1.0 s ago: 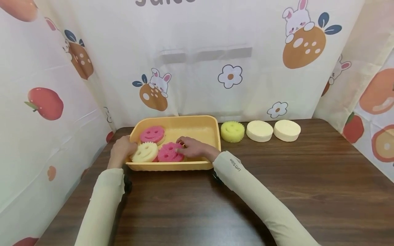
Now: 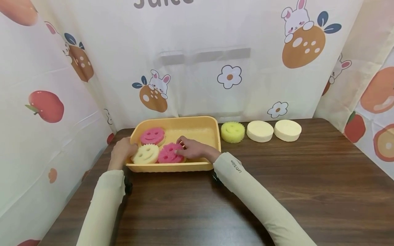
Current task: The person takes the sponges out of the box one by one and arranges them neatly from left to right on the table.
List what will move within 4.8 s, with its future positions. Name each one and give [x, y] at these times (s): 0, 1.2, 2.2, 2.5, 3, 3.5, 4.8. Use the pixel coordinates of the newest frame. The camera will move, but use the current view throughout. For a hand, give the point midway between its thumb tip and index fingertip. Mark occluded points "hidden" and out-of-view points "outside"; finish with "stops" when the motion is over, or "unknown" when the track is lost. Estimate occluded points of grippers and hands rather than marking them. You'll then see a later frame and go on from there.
pink smiley sponge: [171, 154] [173, 154] [176, 154] [177, 153] [180, 149] [181, 147] [190, 138]
right hand: [175, 150] [176, 145] [177, 145] [180, 142] [181, 137] [184, 135] [196, 126]

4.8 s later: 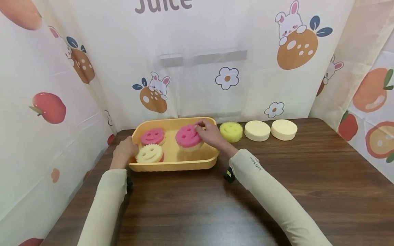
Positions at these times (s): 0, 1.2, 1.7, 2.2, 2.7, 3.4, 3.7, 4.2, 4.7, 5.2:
pink smiley sponge: [189, 137] [207, 132] [214, 134] [220, 134] [227, 134] [232, 136] [233, 139] [233, 145] [233, 147] [231, 149]
right hand: [195, 126] [215, 123] [223, 124] [229, 124] [236, 124] [242, 127] [242, 129] [242, 134] [240, 138] [238, 140]

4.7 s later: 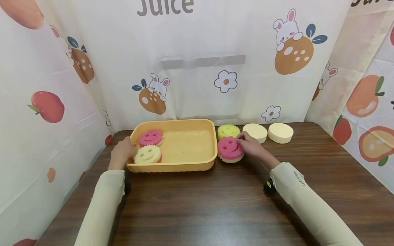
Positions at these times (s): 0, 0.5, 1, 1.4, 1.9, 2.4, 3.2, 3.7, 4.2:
right hand: [238, 140] [236, 142] [235, 143] [235, 143] [235, 143] [237, 141] [238, 133] [236, 125] [227, 117]

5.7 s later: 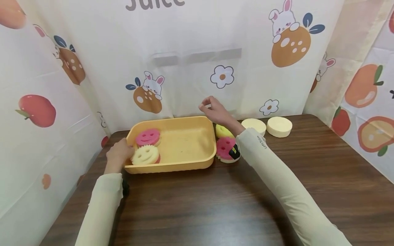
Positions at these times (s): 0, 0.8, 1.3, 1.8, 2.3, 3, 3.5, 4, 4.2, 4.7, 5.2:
right hand: [201, 105] [190, 103] [189, 104] [188, 103] [183, 103] [175, 107] [171, 110] [167, 115] [166, 117] [163, 122] [161, 126]

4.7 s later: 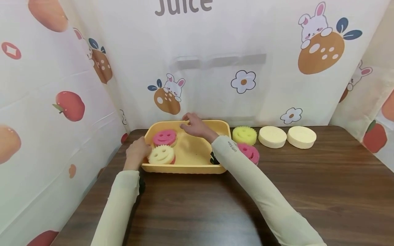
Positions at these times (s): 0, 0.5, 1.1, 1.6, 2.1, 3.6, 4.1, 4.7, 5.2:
right hand: [181, 123] [179, 127] [175, 130] [173, 132] [171, 134] [169, 137] stops

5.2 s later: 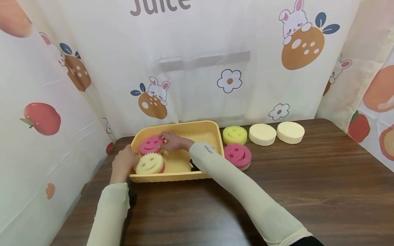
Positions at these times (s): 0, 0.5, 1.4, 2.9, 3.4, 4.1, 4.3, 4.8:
pink smiley sponge: [151, 146] [152, 145] [152, 145] [157, 141] [157, 139] [157, 138] [157, 136] [155, 133]
right hand: [158, 143] [157, 142] [157, 143] [161, 134] [162, 131] [163, 129] [163, 127] [161, 125]

